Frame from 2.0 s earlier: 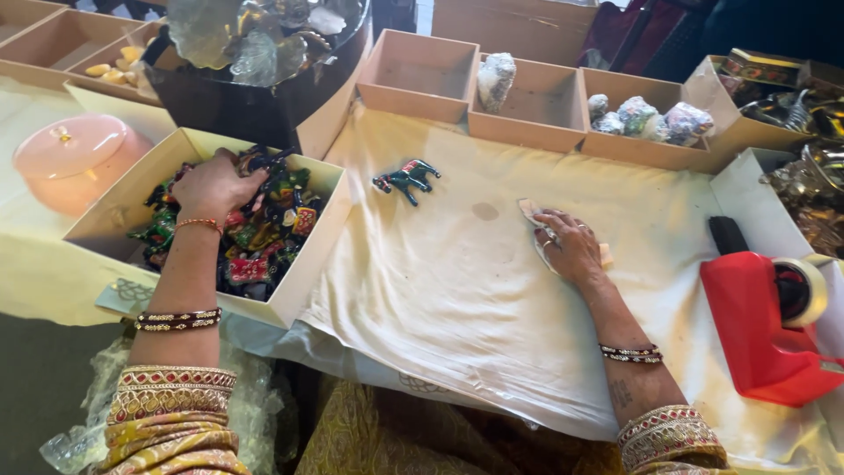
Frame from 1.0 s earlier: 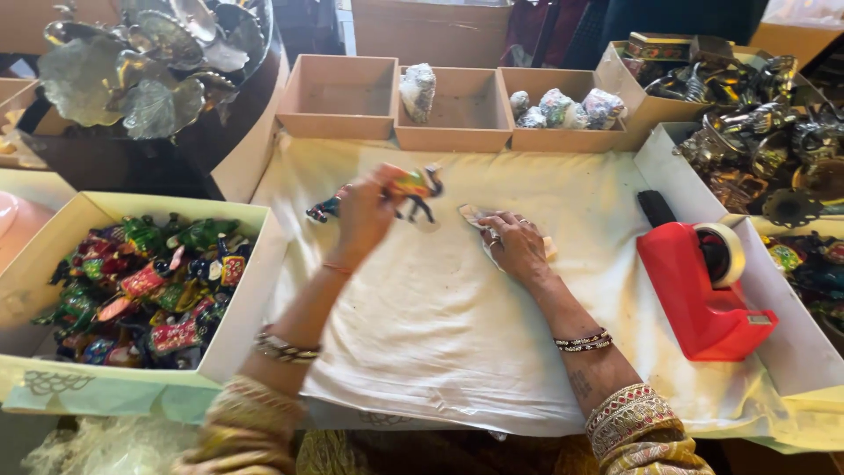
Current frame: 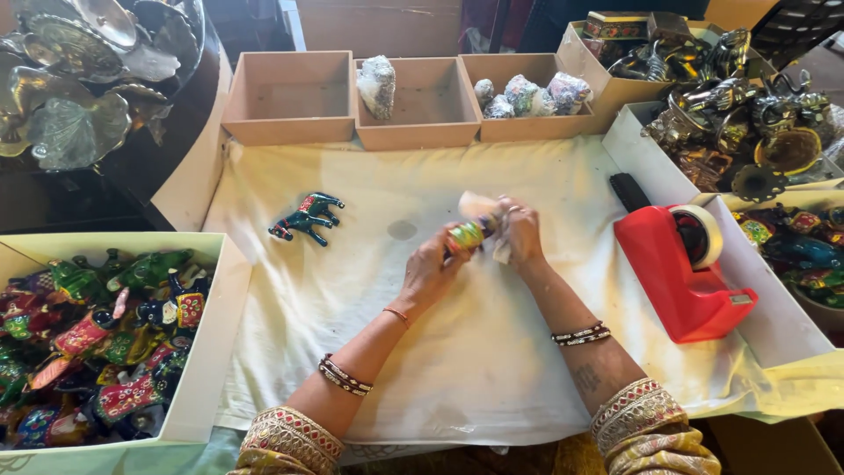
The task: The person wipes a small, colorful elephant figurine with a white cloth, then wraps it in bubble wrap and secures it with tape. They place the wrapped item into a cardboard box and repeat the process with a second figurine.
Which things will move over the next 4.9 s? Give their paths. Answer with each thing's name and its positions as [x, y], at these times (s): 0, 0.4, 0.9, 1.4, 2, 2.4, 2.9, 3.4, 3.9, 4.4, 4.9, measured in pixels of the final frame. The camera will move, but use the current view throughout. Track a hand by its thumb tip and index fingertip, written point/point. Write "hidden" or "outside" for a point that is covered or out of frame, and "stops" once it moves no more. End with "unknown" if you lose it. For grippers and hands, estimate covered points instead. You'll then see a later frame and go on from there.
dark blue painted animal figurine: [467, 235] [446, 246] [463, 261] [483, 278] [485, 275] [487, 273] [469, 273] [454, 274] [441, 274] [489, 279] [465, 262]
small white wiping cloth: [488, 215] [448, 238] [493, 236] [482, 246] [436, 231] [485, 251] [428, 226] [485, 259] [429, 229] [480, 258] [454, 233]
left hand: [469, 251]/[458, 225] [456, 236]/[457, 227] [421, 223]/[454, 224] [483, 251]/[477, 252] [428, 225]/[443, 236] [484, 257]/[480, 255] [425, 225]/[434, 241] [499, 279]/[489, 271] [421, 225]/[432, 234] [501, 285]/[489, 272] [473, 247]/[460, 242]
right hand: [504, 205]/[495, 204] [456, 227]/[453, 221] [441, 258]/[434, 225] [478, 216]/[480, 238] [447, 236]/[449, 236] [477, 223]/[477, 243] [443, 244]/[442, 230] [474, 234]/[478, 250] [444, 254]/[444, 235] [474, 281]/[470, 271] [470, 226]/[462, 233]

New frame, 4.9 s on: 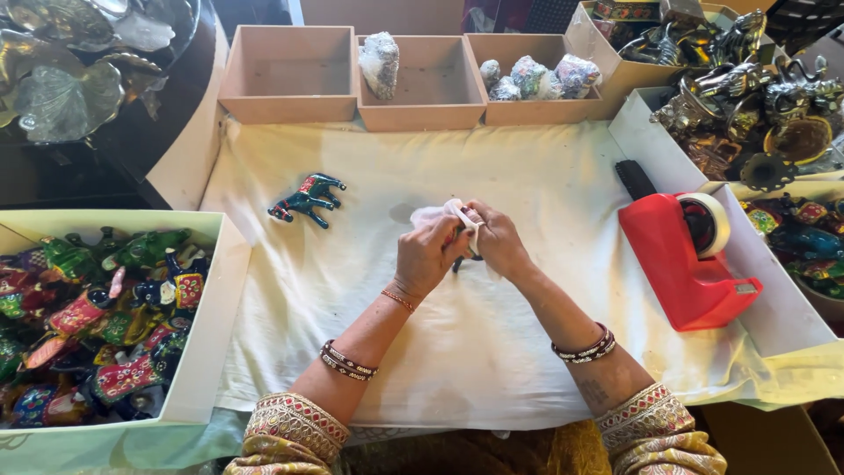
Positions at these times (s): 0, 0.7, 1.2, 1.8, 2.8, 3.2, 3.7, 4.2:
dark blue painted animal figurine: [463, 248] [469, 258] [450, 258] [471, 254] [471, 261] [450, 262] [459, 261] [431, 247]
small white wiping cloth: [451, 218] [475, 239] [437, 217] [480, 245] [477, 248] [440, 227] [468, 237] [429, 225]
left hand: [471, 232]/[458, 227] [468, 234]/[476, 210] [434, 215]/[437, 192] [465, 232]/[471, 206] [470, 243]/[482, 218] [432, 213]/[433, 189] [455, 223]/[462, 196] [416, 219]/[421, 186]
right hand: [467, 211]/[459, 218] [476, 233]/[467, 240] [452, 226]/[455, 218] [468, 217]/[461, 231] [475, 227]/[464, 232] [449, 234]/[451, 216] [470, 213]/[466, 216] [441, 237]/[440, 213]

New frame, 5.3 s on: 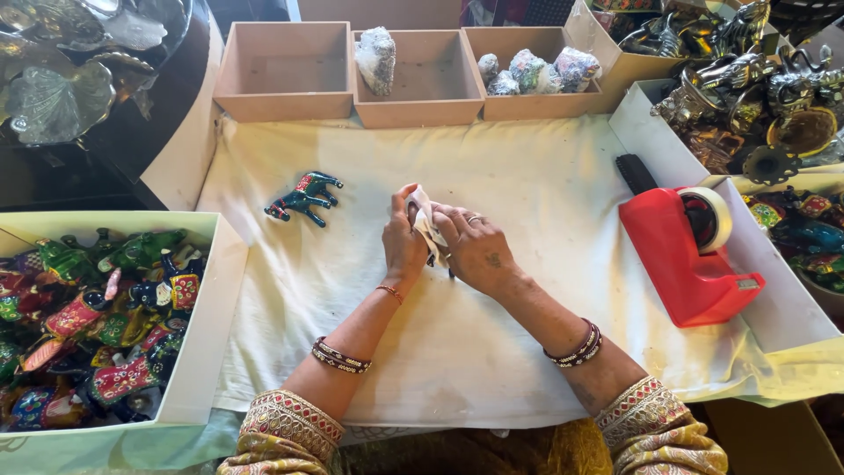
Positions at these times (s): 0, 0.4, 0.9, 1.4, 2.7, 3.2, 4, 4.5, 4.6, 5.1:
dark blue painted animal figurine: [431, 244] [474, 256] [439, 250] [452, 254] [447, 254] [445, 254] [453, 256] [450, 254] [462, 253] [440, 253]
small white wiping cloth: [426, 220] [482, 241] [431, 216] [454, 222] [447, 218] [444, 219] [458, 227] [451, 218] [470, 228] [440, 220]
left hand: [422, 206]/[412, 184] [468, 235]/[482, 214] [421, 207]/[417, 179] [443, 213]/[447, 186] [432, 209]/[434, 182] [428, 207]/[430, 181] [445, 215]/[452, 190] [439, 209]/[442, 183] [454, 217]/[462, 190] [426, 205]/[429, 179]
right hand: [443, 243]/[437, 215] [469, 234]/[459, 240] [445, 233]/[444, 214] [462, 213]/[463, 212] [453, 221]/[458, 214] [448, 226]/[456, 215] [464, 212]/[458, 210] [460, 213]/[456, 205] [471, 222]/[457, 229] [447, 228]/[453, 216]

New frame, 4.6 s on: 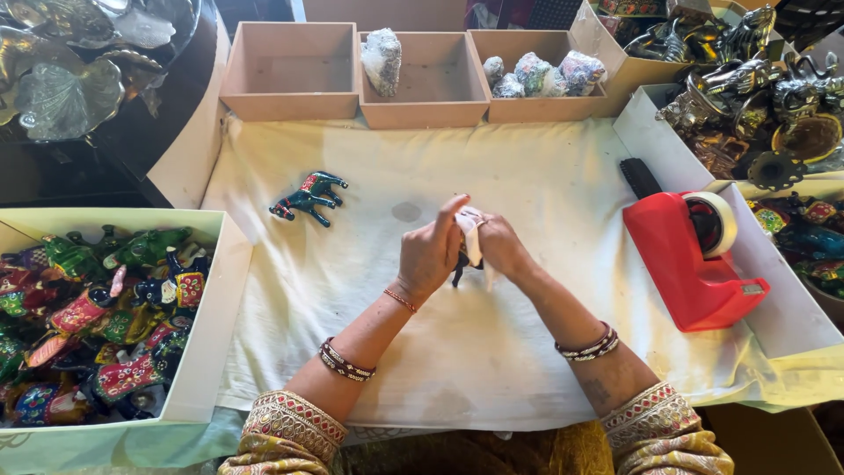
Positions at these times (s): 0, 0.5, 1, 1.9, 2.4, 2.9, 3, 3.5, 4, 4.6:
dark blue painted animal figurine: [463, 257] [442, 257] [462, 258] [452, 258] [443, 256] [466, 253] [467, 252] [446, 256] [452, 257] [465, 254]
small white wiping cloth: [471, 232] [441, 224] [468, 230] [454, 224] [441, 224] [475, 236] [476, 235] [448, 223] [457, 223] [473, 234]
left hand: [456, 221]/[464, 195] [428, 209]/[431, 184] [452, 222]/[456, 190] [438, 210]/[438, 181] [434, 211]/[427, 180] [455, 219]/[466, 192] [455, 222]/[467, 195] [442, 210]/[433, 181] [440, 213]/[445, 187] [455, 221]/[468, 196]
right hand: [472, 226]/[458, 233] [449, 232]/[454, 220] [468, 228]/[457, 234] [461, 218]/[456, 209] [448, 237]/[457, 223] [466, 226]/[456, 238] [464, 227]/[453, 239] [455, 228]/[457, 217] [463, 221]/[460, 217] [465, 229]/[453, 239]

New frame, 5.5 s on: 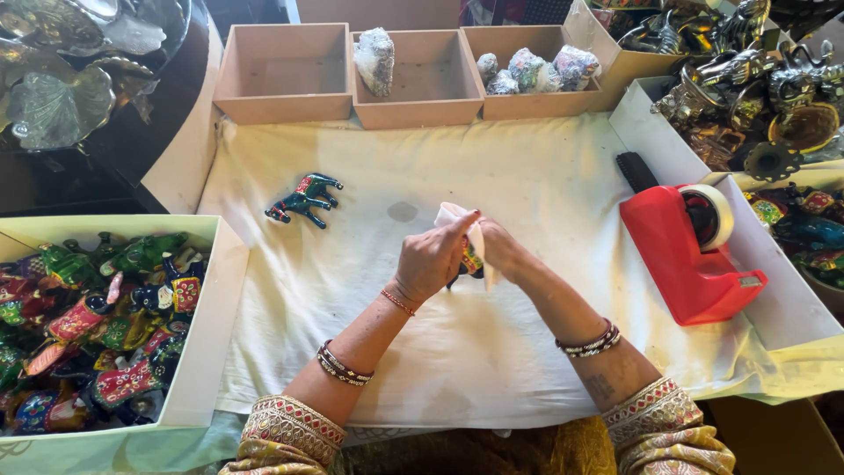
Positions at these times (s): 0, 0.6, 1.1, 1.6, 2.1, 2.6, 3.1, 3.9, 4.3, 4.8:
dark blue painted animal figurine: [468, 257] [455, 259] [437, 249] [462, 252] [453, 256] [440, 235] [465, 237] [450, 210] [470, 223] [454, 242]
small white wiping cloth: [471, 231] [462, 225] [431, 224] [468, 226] [454, 219] [461, 207] [491, 203] [490, 192] [494, 205] [463, 225]
left hand: [463, 233]/[475, 210] [445, 220]/[450, 192] [434, 214]/[421, 184] [445, 220]/[453, 191] [435, 213]/[436, 184] [424, 211]/[422, 192] [443, 208]/[480, 223] [440, 208]/[441, 193] [475, 238]/[472, 208] [469, 243]/[463, 227]
right hand: [465, 228]/[457, 242] [460, 222]/[455, 220] [450, 249]/[442, 218] [460, 226]/[449, 231] [460, 224]/[455, 207] [474, 223]/[466, 203] [496, 189]/[494, 189] [497, 189]/[495, 187] [499, 198]/[484, 191] [471, 222]/[479, 209]

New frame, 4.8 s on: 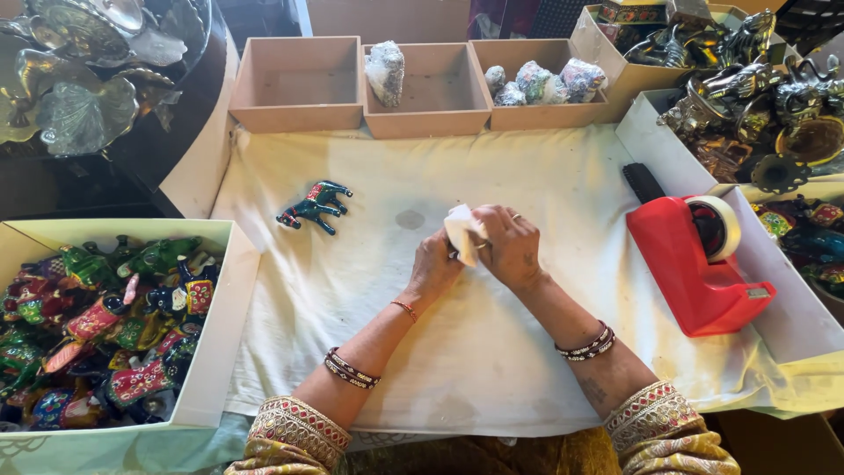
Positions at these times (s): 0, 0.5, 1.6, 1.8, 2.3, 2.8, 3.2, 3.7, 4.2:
dark blue painted animal figurine: [455, 248] [474, 244] [454, 246] [451, 247] [466, 229] [466, 236] [460, 232] stops
small white wiping cloth: [463, 231] [490, 220] [451, 231] [460, 227] [489, 216] [483, 219] [479, 217] stops
left hand: [470, 249]/[464, 234] [482, 254]/[480, 225] [453, 248]/[453, 243] [462, 248]/[455, 240] [474, 243]/[465, 223] [479, 250]/[473, 226] [472, 245]/[465, 223] [464, 223]/[467, 226] [463, 223]/[462, 234]
right hand: [471, 228]/[478, 215] [488, 200]/[471, 204] [449, 238]/[446, 212] [460, 224]/[458, 212] [498, 206]/[488, 196] [498, 213]/[480, 205] [483, 208]/[476, 206] [477, 218]/[476, 204] [478, 207]/[474, 209]

